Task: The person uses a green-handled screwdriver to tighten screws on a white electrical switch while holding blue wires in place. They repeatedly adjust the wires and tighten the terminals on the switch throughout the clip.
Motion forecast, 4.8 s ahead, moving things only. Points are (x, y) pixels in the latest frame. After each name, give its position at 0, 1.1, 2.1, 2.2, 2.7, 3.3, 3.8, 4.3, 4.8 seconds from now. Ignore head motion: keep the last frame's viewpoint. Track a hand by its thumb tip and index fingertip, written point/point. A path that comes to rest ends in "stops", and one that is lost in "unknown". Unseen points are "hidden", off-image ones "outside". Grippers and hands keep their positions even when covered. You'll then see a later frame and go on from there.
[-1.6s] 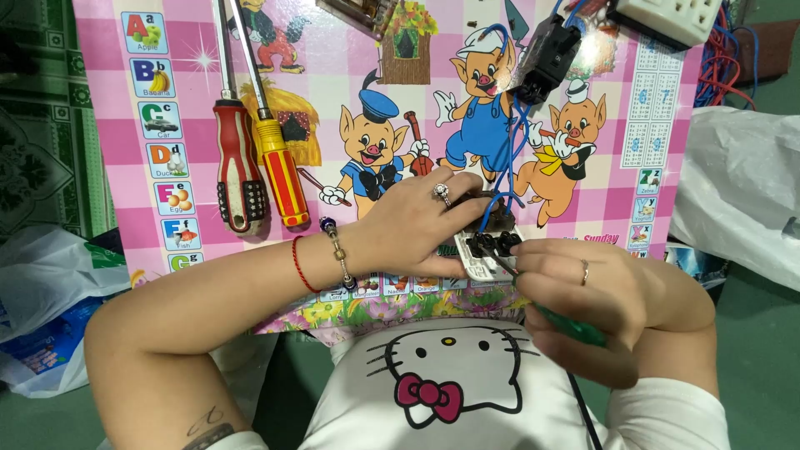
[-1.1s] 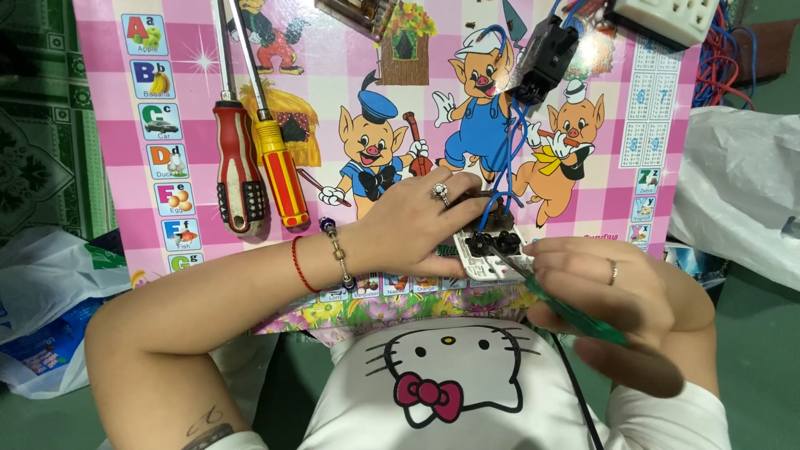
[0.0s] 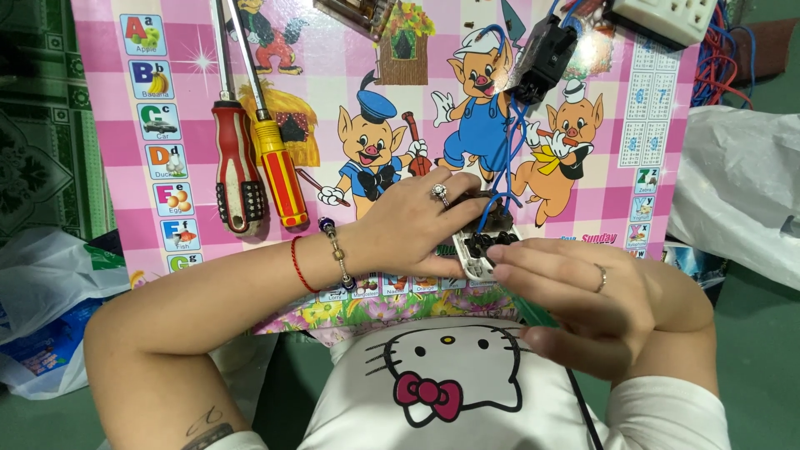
green-handled screwdriver: (530, 310) (462, 269) (558, 292) (551, 295) (539, 309) (553, 308) (547, 313) (542, 313) (540, 312)
white electrical switch: (482, 250) (485, 228) (493, 249) stops
left hand: (478, 274)/(483, 205) (472, 255)/(479, 206) (476, 270)/(484, 202) stops
right hand: (535, 332)/(535, 336) (476, 283)/(461, 256) (585, 356)/(579, 314) (580, 353)/(576, 326) (525, 320)/(527, 297) (548, 309)/(569, 325) (544, 316)/(539, 301) (528, 313)/(545, 307) (524, 316)/(539, 304)

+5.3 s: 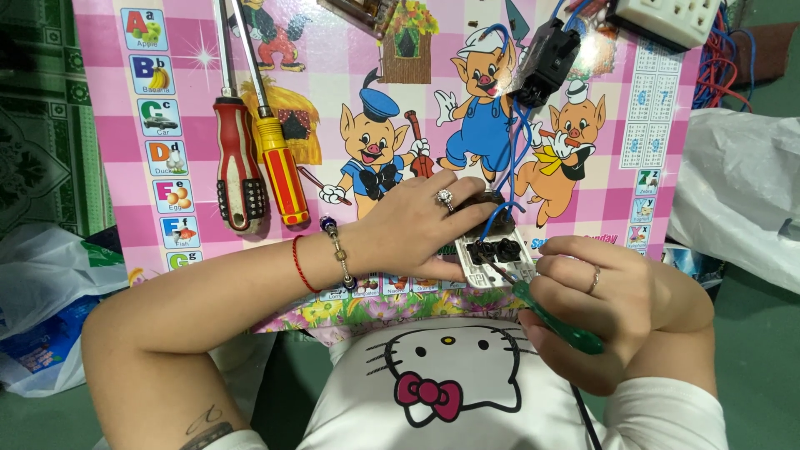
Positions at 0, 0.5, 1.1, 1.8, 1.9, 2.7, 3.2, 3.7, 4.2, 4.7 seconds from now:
green-handled screwdriver: (542, 311) (531, 310) (554, 285) (560, 285) (560, 288) (605, 273) (582, 274) (542, 252) (574, 267) (563, 276)
right hand: (526, 317)/(536, 302) (513, 311)/(532, 307) (537, 287)/(547, 277) (543, 286)/(560, 294) (540, 286)/(562, 300) (601, 276)/(673, 282) (569, 275)/(638, 283) (535, 265)/(575, 269) (576, 271)/(634, 288) (536, 288)/(605, 302)

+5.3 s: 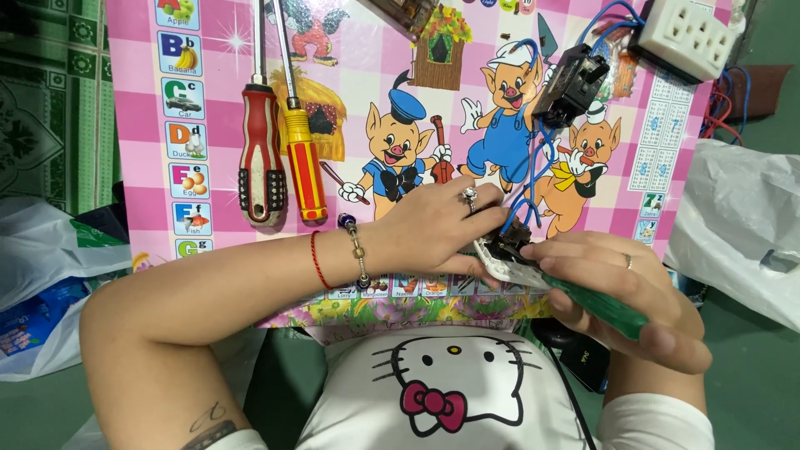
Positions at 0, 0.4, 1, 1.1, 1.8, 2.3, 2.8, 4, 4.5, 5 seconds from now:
left hand: (496, 284)/(496, 217) (498, 273)/(498, 215) (499, 268)/(499, 213) (499, 267)/(499, 213) (499, 267)/(498, 212) (499, 267)/(498, 214) (500, 268)/(497, 213) (499, 271)/(495, 212) (497, 268)/(497, 214) (495, 263)/(495, 213)
right hand: (558, 292)/(600, 291) (564, 290)/(543, 251) (532, 288)/(556, 261) (531, 301)/(635, 321) (611, 323)/(551, 265) (615, 321)/(555, 269) (611, 338)/(554, 280) (581, 323)/(553, 275) (619, 316)/(560, 271) (618, 327)/(542, 269)

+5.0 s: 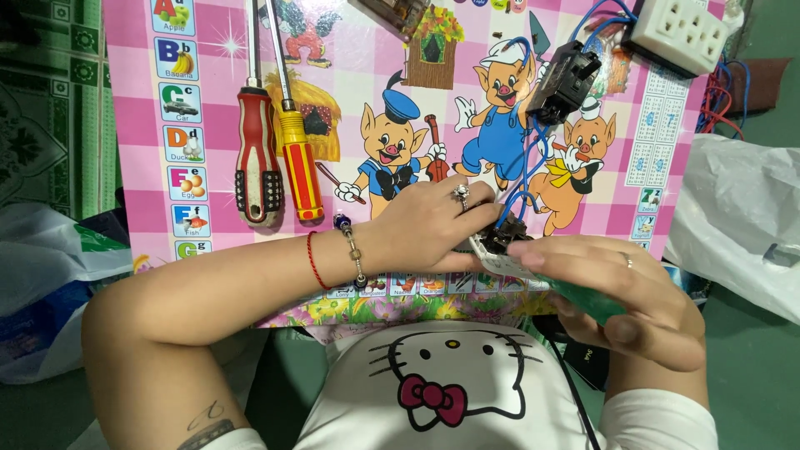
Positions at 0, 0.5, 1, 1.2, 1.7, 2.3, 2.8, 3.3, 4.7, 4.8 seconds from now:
green-handled screwdriver: (575, 295) (567, 294) (567, 293) (563, 288) (563, 284) (568, 284) (561, 283) (610, 284) (566, 292) (566, 287)
right hand: (612, 321)/(536, 265) (600, 330)/(539, 269) (608, 321)/(546, 273) (570, 308)/(563, 266) (563, 295)/(610, 309) (565, 295)/(617, 306) (592, 312)/(558, 267) (606, 305)/(718, 326) (595, 320)/(538, 267) (600, 314)/(541, 267)

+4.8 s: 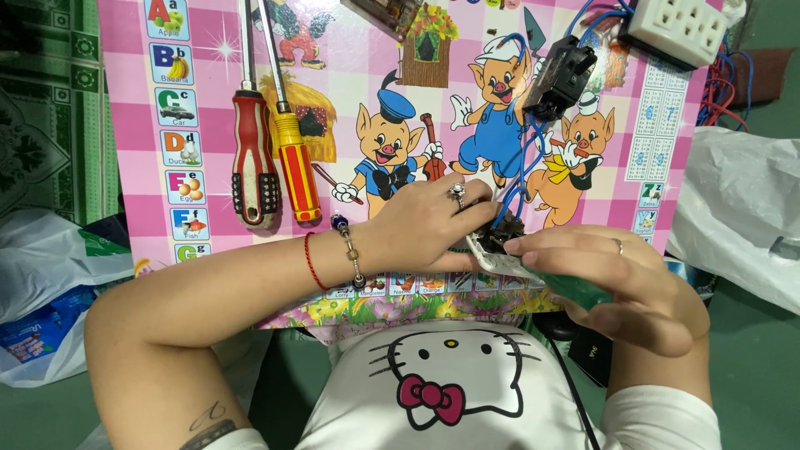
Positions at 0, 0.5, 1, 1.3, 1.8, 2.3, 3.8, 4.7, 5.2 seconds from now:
green-handled screwdriver: (562, 285) (553, 288) (570, 278) (573, 287) (557, 291) (633, 235) (558, 212) (557, 214) (556, 207)
blue wires: (515, 189) (516, 188) (516, 189) (516, 189) (515, 188) (516, 190) (508, 213) (505, 212) (509, 206)
right hand: (596, 312)/(537, 265) (556, 313)/(550, 263) (567, 287)/(636, 315) (557, 289)/(603, 316) (568, 311)/(553, 277) (652, 280)/(703, 241) (521, 223)/(523, 223) (518, 230)/(533, 233) (516, 219)/(539, 227)

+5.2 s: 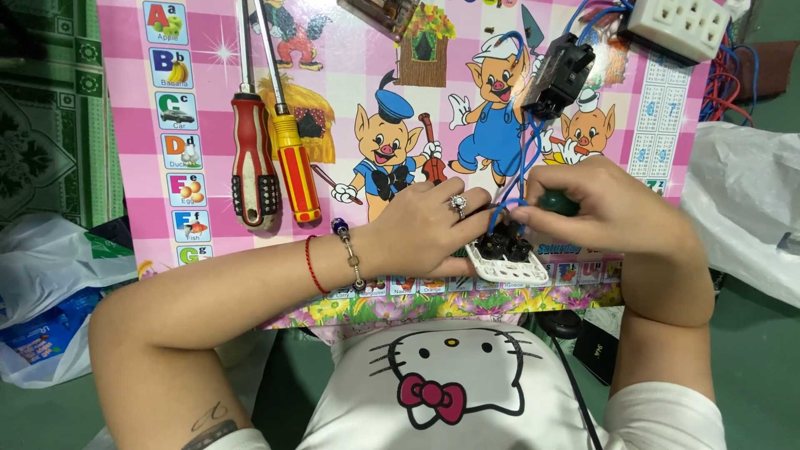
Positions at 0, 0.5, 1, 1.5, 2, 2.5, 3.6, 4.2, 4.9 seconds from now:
green-handled screwdriver: (558, 202) (566, 199) (557, 206) (557, 211) (550, 210) (660, 264) (620, 55) (682, 235) (685, 245)
right hand: (518, 216)/(541, 223) (532, 232)/(527, 223) (528, 240)/(528, 230) (531, 246)/(538, 233) (522, 243)/(533, 232) (748, 366)/(690, 274) (500, 21)/(497, 24) (535, 271)/(539, 263) (526, 252)/(543, 252)

